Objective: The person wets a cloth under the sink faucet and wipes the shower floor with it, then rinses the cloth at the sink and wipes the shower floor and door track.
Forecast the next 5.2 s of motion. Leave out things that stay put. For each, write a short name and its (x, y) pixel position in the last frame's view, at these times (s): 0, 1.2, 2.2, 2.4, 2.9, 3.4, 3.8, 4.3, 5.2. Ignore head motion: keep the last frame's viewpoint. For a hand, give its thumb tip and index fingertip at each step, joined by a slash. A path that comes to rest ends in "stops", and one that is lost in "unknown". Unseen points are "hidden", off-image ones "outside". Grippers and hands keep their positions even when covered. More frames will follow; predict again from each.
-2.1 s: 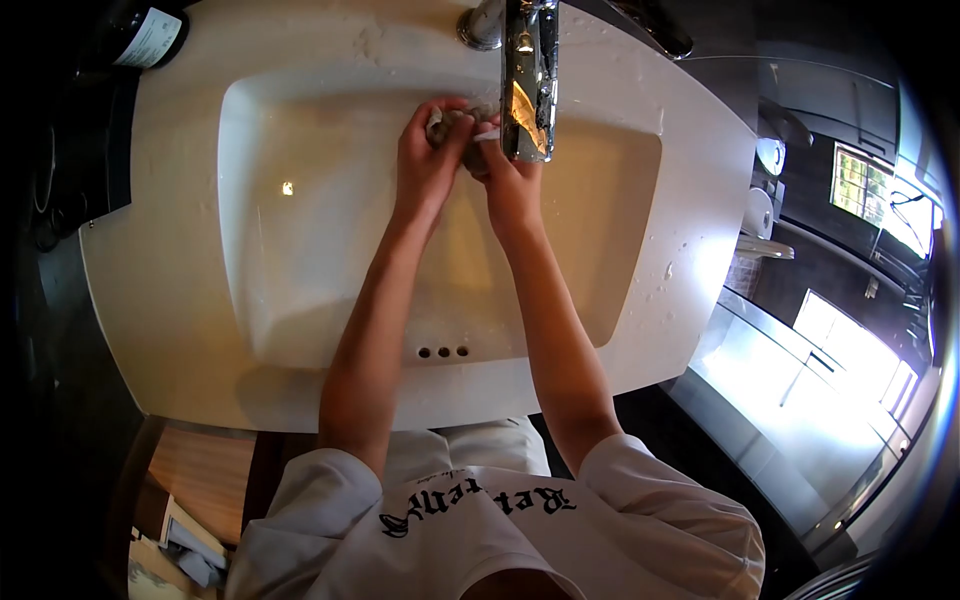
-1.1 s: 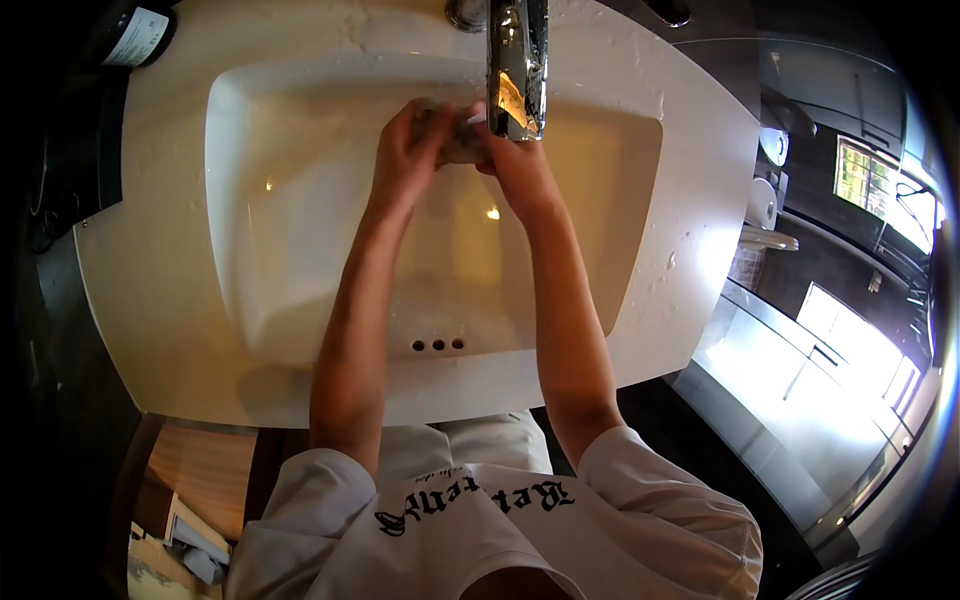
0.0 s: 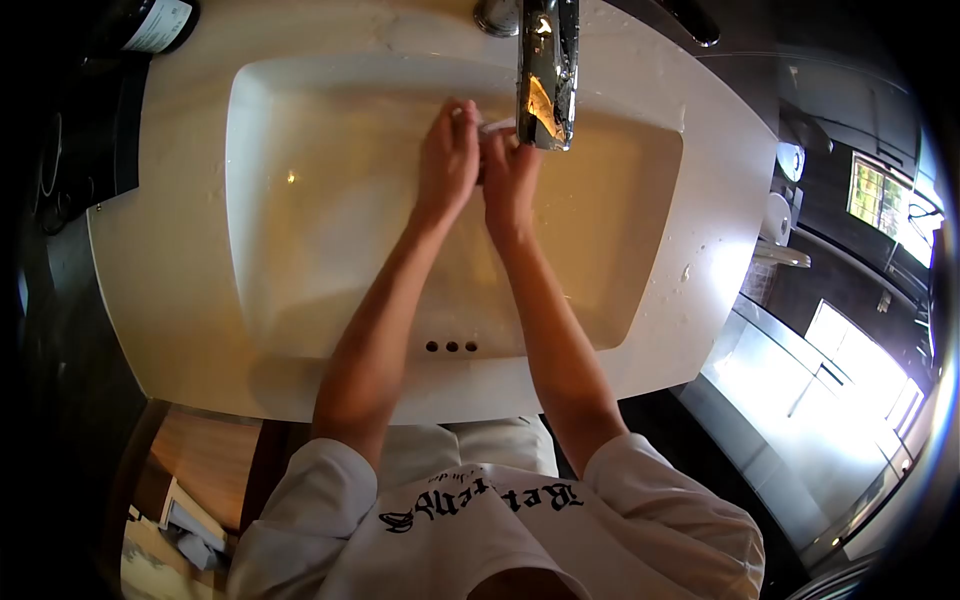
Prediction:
small white cloth: (482, 154) (481, 144) (479, 142) (483, 135) (475, 137) (466, 140) (472, 126) (488, 126) (490, 142)
left hand: (467, 105)/(469, 115) (467, 88)/(473, 114) (451, 98)/(460, 111) (461, 84)/(477, 98) (488, 108)/(481, 119) (448, 90)/(456, 109) (453, 78)/(471, 94) (457, 92)/(469, 106) (476, 103)/(480, 121)
right hand: (479, 135)/(488, 120) (492, 122)/(499, 109) (514, 100)/(506, 107) (512, 104)/(503, 96) (488, 115)/(494, 111) (482, 120)/(488, 121) (497, 116)/(486, 113) (525, 105)/(500, 98) (485, 124)/(491, 112)

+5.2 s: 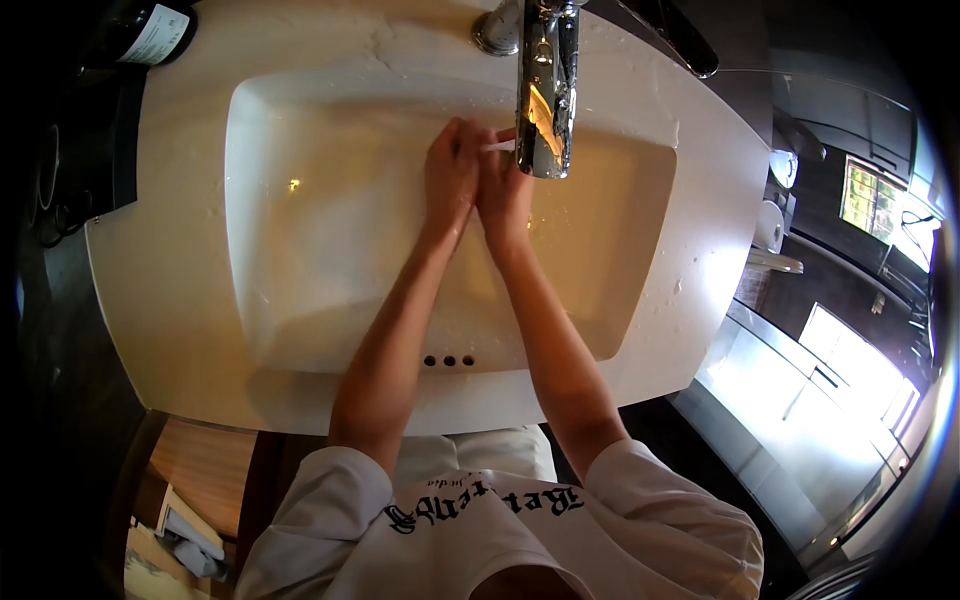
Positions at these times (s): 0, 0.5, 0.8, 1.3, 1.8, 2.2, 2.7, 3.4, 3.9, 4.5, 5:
small white cloth: (487, 160) (487, 168) (482, 157) (471, 144) (493, 144) (501, 148) (499, 218) (535, 203) (505, 203) (538, 220) (615, 242)
chrome faucet lever: (675, 33) (675, 33) (675, 33) (675, 33) (661, 24) (634, 38) (661, 60) stops
left hand: (474, 121)/(477, 139) (461, 144)/(477, 148) (459, 116)/(473, 124) (458, 124)/(486, 123) (475, 98)/(511, 105) (490, 99)/(520, 100) (460, 171)/(511, 180) (463, 234)/(469, 224) (451, 248)/(463, 237) (454, 251)/(464, 241) (422, 289)/(422, 269)
right hand: (482, 142)/(488, 129) (512, 130)/(512, 123) (527, 124)/(512, 115) (476, 143)/(485, 128) (709, 64)/(669, 44) (702, 56)/(659, 53) (471, 219)/(484, 182) (530, 176)/(528, 163) (521, 166)/(517, 192) (565, 178)/(553, 214) (625, 225)/(626, 216)

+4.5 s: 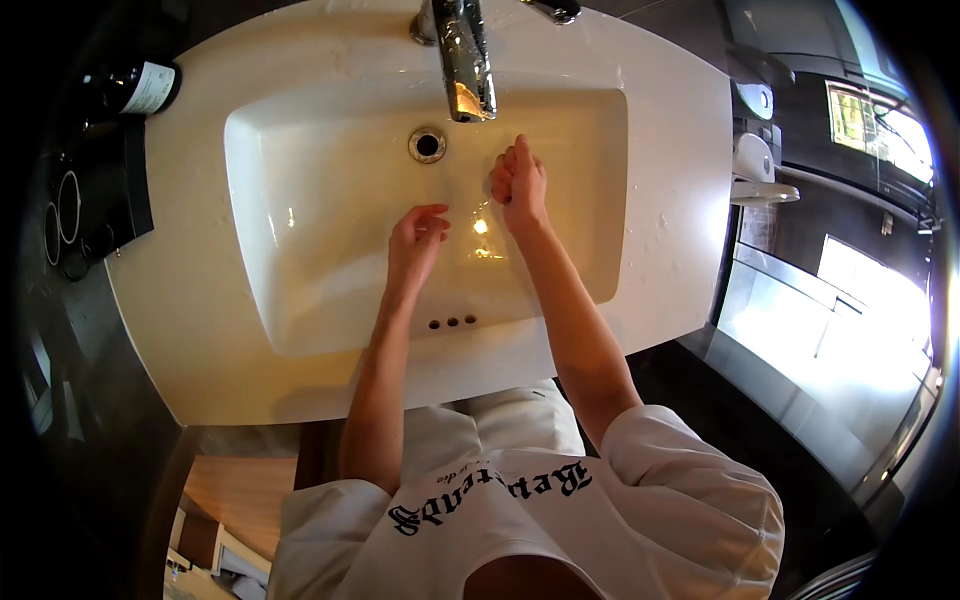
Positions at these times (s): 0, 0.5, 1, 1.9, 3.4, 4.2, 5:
small white cloth: (506, 177) (571, 175) (612, 196) (767, 456) (813, 395) (835, 334) (853, 292)
left hand: (437, 220)/(445, 211) (409, 252)/(408, 237) (422, 268)/(421, 242) (753, 472)/(753, 436) (815, 398)/(813, 392) (832, 330)/(829, 329) (843, 293)/(842, 288)
right hand: (521, 135)/(517, 169) (575, 157)/(574, 150) (588, 193)/(582, 190) (802, 448)/(788, 432) (822, 395)/(820, 387) (839, 340)/(844, 332) (861, 296)/(865, 291)

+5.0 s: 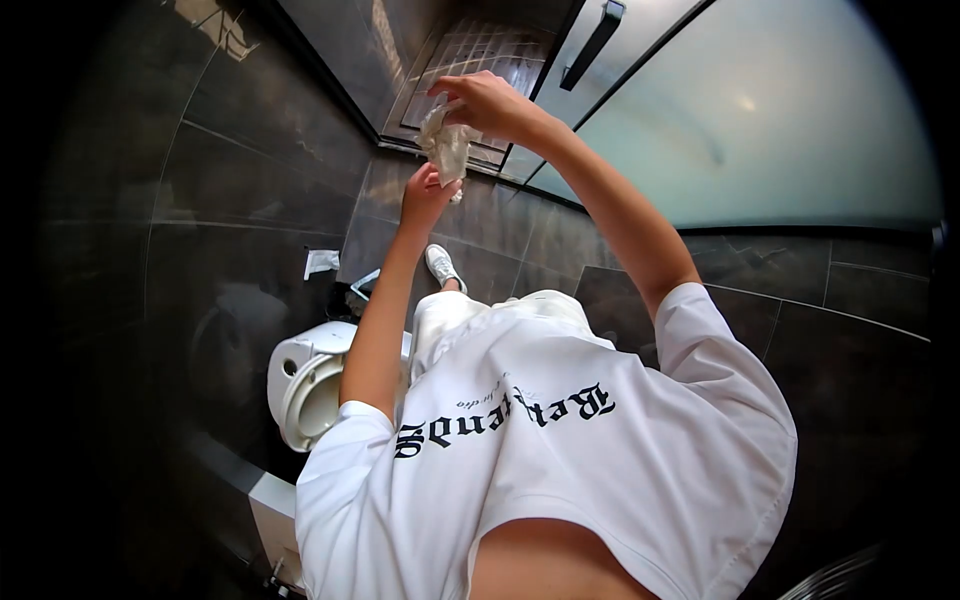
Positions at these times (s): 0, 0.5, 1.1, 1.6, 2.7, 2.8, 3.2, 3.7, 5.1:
small white cloth: (447, 144) (424, 113) (418, 81) (439, 80) (483, 5) (481, 0) outside (559, 5) (483, 67)
left hand: (458, 181)/(452, 171) (400, 93)/(428, 95) (409, 89)/(419, 76) (429, 65)/(442, 65) (478, 9)/(479, 12) (476, 2)/(477, 4) outside (551, 1)/(553, 3) (513, 45)/(524, 56)
right hand: (448, 116)/(427, 94) (442, 115)/(410, 98) (422, 50)/(406, 43) (444, 71)/(428, 83) outside/(488, 2) outside outside outside/(563, 5) (484, 65)/(485, 77)

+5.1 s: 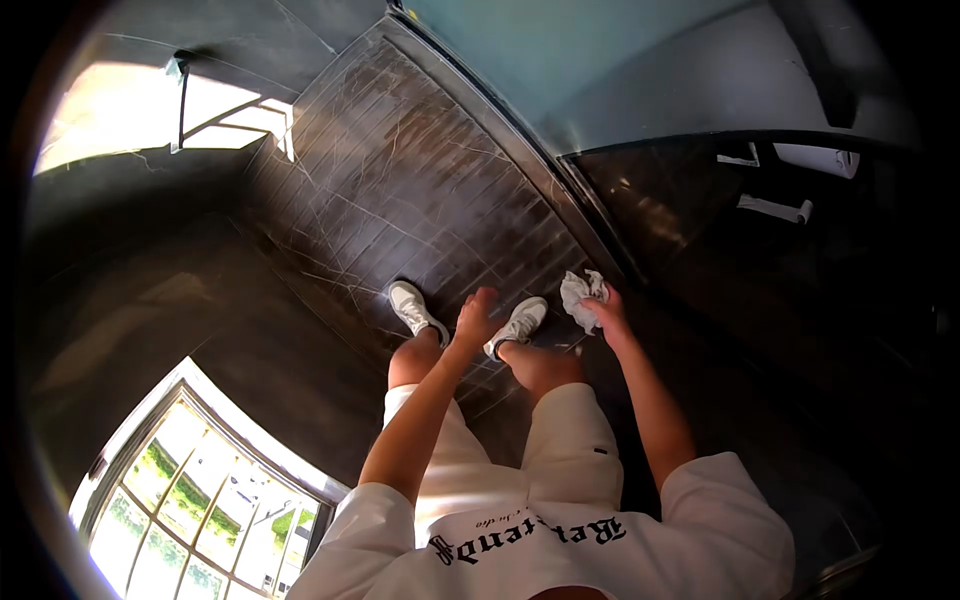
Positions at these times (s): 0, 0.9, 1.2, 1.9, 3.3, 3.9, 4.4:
small white cloth: (582, 298) (618, 261) (629, 288) (591, 235) (562, 195) (585, 236) (511, 157)
left hand: (505, 322)/(494, 293) (496, 244)/(523, 230) (503, 244)/(536, 246) (517, 259)/(538, 255) (469, 237)/(485, 227) (454, 222)/(470, 203) (432, 200)/(442, 168)
right hand: (583, 301)/(585, 281) (619, 263)/(627, 260) (631, 287)/(635, 290) (588, 245)/(591, 239) (559, 198)/(557, 198) (590, 245)/(587, 239) (514, 157)/(511, 152)

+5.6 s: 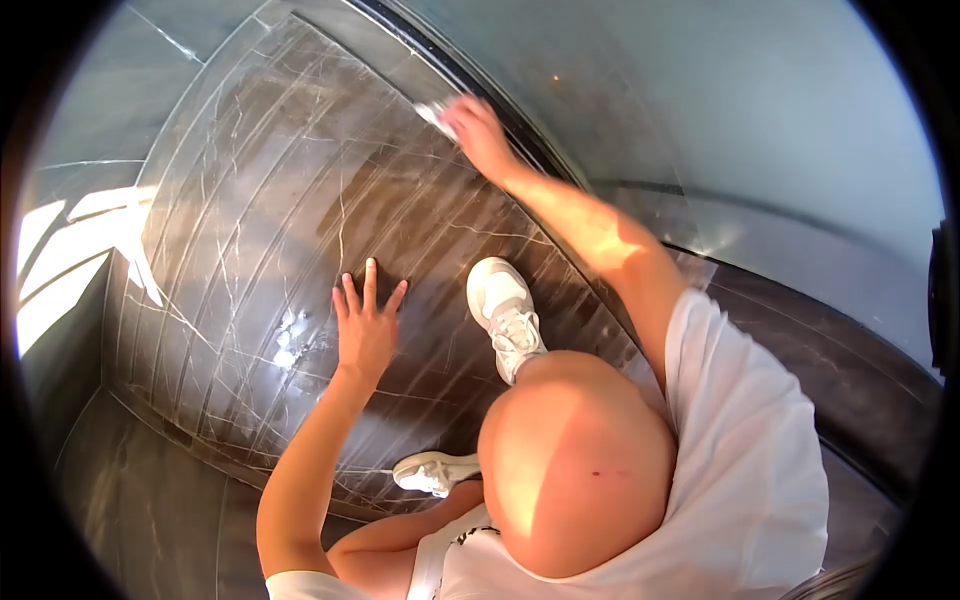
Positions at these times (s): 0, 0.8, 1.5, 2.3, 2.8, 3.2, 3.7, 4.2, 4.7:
small white cloth: (438, 117) (517, 187) (361, 48) (416, 93) (415, 90) (417, 88) (418, 91) (408, 84) outside
left hand: (393, 320)/(402, 284) (399, 274)/(391, 201) (400, 271)/(388, 197) (398, 272)/(387, 201) (401, 273)/(390, 200) (359, 203)/(346, 125) stops
right hand: (455, 125)/(445, 120) (527, 200)/(518, 193) (385, 61)/(366, 50) (434, 105)/(422, 97) (432, 104)/(422, 95) (434, 100)/(424, 93) (437, 112)/(422, 93) (430, 104)/(411, 85) outside

